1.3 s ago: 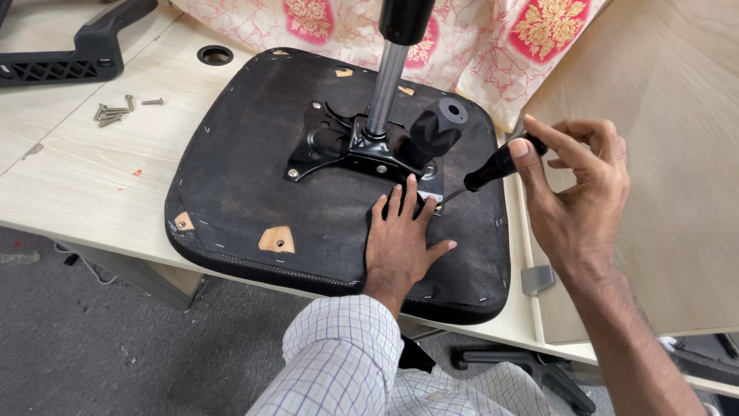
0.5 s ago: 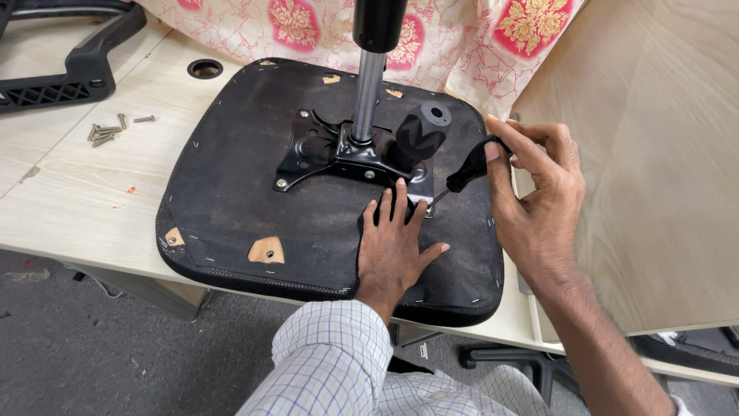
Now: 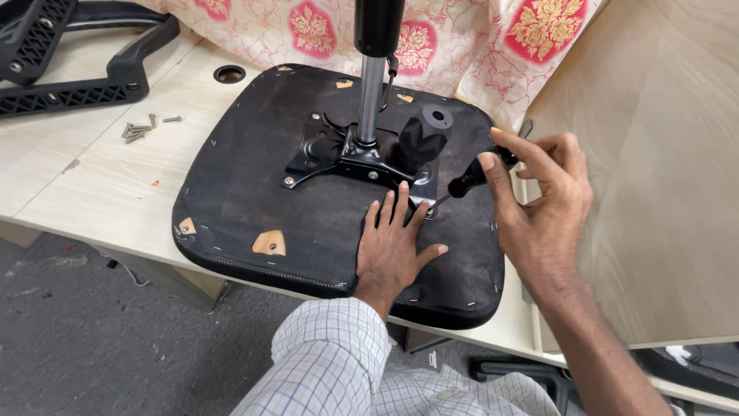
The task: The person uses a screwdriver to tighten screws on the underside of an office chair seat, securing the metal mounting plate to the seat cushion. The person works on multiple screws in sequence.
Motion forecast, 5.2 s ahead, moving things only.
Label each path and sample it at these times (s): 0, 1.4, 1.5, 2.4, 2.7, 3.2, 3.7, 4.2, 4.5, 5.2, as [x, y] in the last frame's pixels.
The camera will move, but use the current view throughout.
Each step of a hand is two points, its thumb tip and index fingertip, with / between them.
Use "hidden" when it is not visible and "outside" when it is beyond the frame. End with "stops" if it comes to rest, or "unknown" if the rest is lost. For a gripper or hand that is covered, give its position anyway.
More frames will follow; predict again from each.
black-handled screwdriver: [470, 179] [462, 177] [461, 176] [455, 178] [457, 178] [456, 178] [454, 177] [455, 177] [461, 176] [468, 164]
right hand: [484, 159]/[495, 131] [495, 155]/[492, 121] [494, 149]/[491, 116] [461, 146]/[480, 114] [493, 153]/[490, 123] [488, 150]/[484, 119] [488, 150]/[485, 120] [474, 161]/[488, 118] [474, 174]/[499, 115] [447, 171]/[521, 117]

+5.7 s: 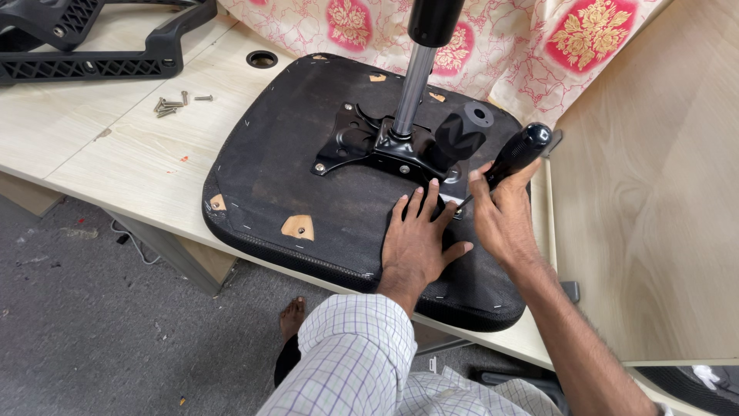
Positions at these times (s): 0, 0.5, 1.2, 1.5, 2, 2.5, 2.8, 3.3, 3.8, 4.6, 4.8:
black-handled screwdriver: [503, 165] [501, 168] [486, 146] [498, 146] [496, 152] [498, 153] [508, 158] [510, 151] [496, 151] [507, 146] [499, 151]
left hand: [473, 247]/[454, 202] [472, 247]/[454, 203] [471, 249]/[454, 203] [448, 214]/[442, 180] [509, 182]/[487, 163] [503, 178]/[489, 150] [526, 177]/[500, 153] [506, 170]/[501, 155] [521, 168]/[488, 139] [504, 170]/[496, 144] [515, 170]/[491, 147]
right hand: [477, 175]/[507, 155] [473, 186]/[497, 156] [460, 196]/[466, 187] [457, 195]/[474, 191] [460, 199]/[471, 203] [455, 207]/[463, 206] [455, 208]/[465, 214] [454, 209]/[467, 216] [453, 207]/[468, 207] [452, 211]/[468, 210] [455, 209]/[466, 214]

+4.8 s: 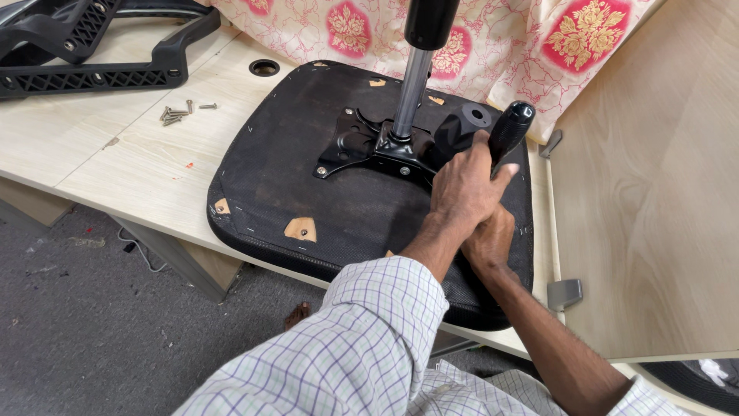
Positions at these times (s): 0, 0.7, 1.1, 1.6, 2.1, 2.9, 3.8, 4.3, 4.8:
black-handled screwdriver: [497, 150] [506, 147] [500, 141] [511, 151] [513, 141] [517, 143] [515, 144] [509, 138] [501, 143]
right hand: [455, 208]/[466, 213] [456, 209]/[472, 212] [454, 214]/[472, 213] [466, 208]/[473, 221] [467, 210]/[471, 220] [464, 211]/[470, 217] [474, 206]/[478, 218] [470, 206]/[487, 185] [520, 124]/[516, 81]

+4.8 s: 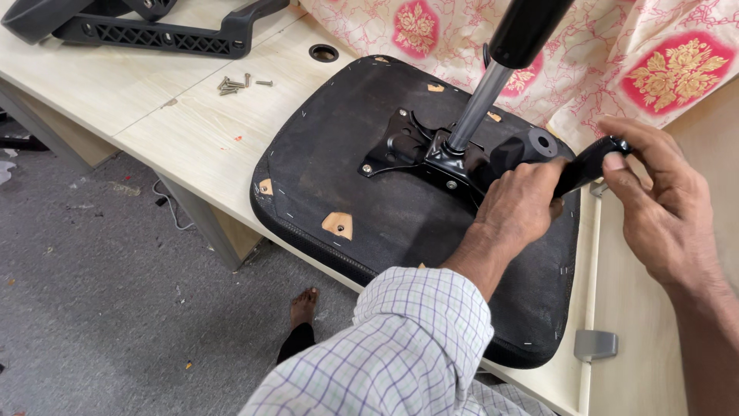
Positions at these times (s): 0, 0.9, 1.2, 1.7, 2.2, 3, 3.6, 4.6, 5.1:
black-handled screwdriver: [572, 178] [557, 187] [558, 190] [564, 193] [561, 207] [569, 200] [569, 197] [566, 205] [603, 247]
left hand: [562, 201]/[566, 172] [500, 237]/[495, 226] [497, 237]/[492, 221] [495, 240]/[491, 215] [490, 248]/[491, 212] [492, 257]/[500, 228] [494, 259]/[498, 226] [498, 265]/[498, 230] [475, 240]/[491, 212]
right hand: [605, 164]/[612, 118] [599, 157]/[609, 121] [613, 159]/[613, 125] [611, 162]/[622, 144] [601, 167]/[641, 178] [591, 195]/[601, 173] [576, 164]/[614, 171] [579, 198]/[613, 184] [634, 234]/[672, 247]

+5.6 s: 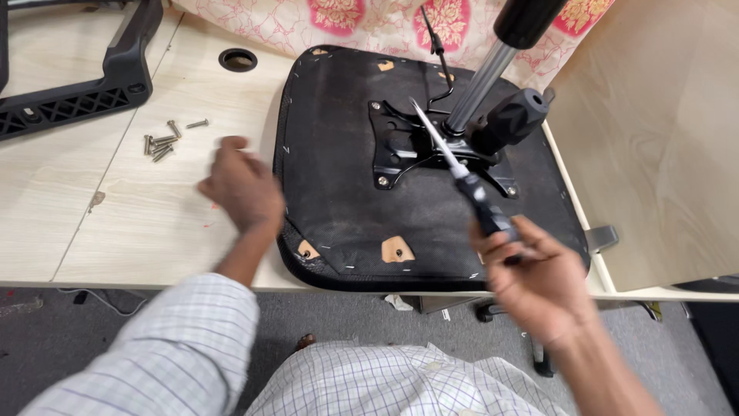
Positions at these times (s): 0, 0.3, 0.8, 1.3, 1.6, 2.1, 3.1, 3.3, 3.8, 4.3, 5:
black-handled screwdriver: [471, 191] [382, 198] [356, 203] [359, 205] [378, 198] [572, 240] [608, 270] [613, 266] [635, 241] [629, 233] [643, 223]
black chair seat with mounting plate and gas lift: [425, 173] [425, 173] [425, 173] [425, 173] [425, 173] [425, 173] [425, 173] [425, 173] [425, 173] [425, 173] [380, 174]
metal screw: hidden hidden hidden hidden [238, 151] [365, 177] [533, 225] [534, 233] [564, 199] [588, 177] [601, 172]
left hand: [253, 158]/[243, 142] [188, 169]/[166, 153] [190, 166]/[167, 160] [193, 166]/[178, 171] [237, 150]/[235, 151] [376, 182]/[368, 173] [536, 229]/[538, 222] [537, 234]/[544, 230] [559, 225]/[547, 207] [532, 215]/[515, 189] [571, 341]/[591, 285]
right hand: [521, 223]/[486, 227] [439, 223]/[390, 223] [409, 224]/[373, 215] [407, 224]/[371, 216] [421, 229]/[400, 209] [583, 167]/[568, 176] [553, 221]/[540, 226] [547, 231]/[538, 229] [593, 197]/[581, 191] [612, 175]/[608, 174] [620, 171]/[615, 169]

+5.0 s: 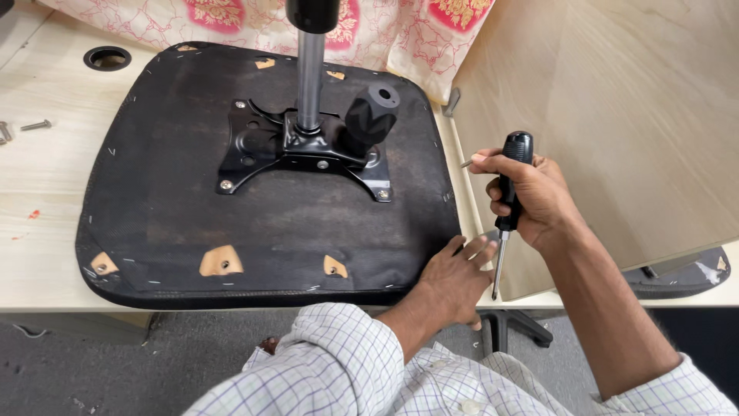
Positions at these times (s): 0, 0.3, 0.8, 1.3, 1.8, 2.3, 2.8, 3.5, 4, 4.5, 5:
black-handled screwdriver: [508, 211] [524, 198] [527, 185] [494, 180] [444, 168] [442, 167] [413, 127] [402, 132] [409, 128] [470, 76] [466, 69]
black chair seat with mounting plate and gas lift: [275, 179] [290, 185] [299, 187] [302, 203] stops
metal screw: [466, 163] [482, 155] [483, 145] [450, 145] [397, 148] [393, 148] [394, 147] hidden hidden hidden hidden
left hand: [472, 331]/[494, 273] [458, 286]/[473, 273] [485, 307]/[473, 314] [477, 258]/[473, 257] [430, 192]/[408, 166] [425, 184]/[408, 155] [422, 183]/[408, 165] [424, 182]/[406, 167] [421, 183]/[407, 169] [424, 184]/[394, 139] [422, 170]/[396, 136]
right hand: [481, 161]/[481, 158] [495, 153]/[495, 145] [493, 142]/[493, 138] [462, 137]/[462, 136] [410, 135]/[409, 138] [402, 142]/[401, 144] [399, 144]/[408, 138] [395, 145]/[399, 126] [399, 140]/[400, 122] [486, 31]/[489, 26] [472, 33]/outside

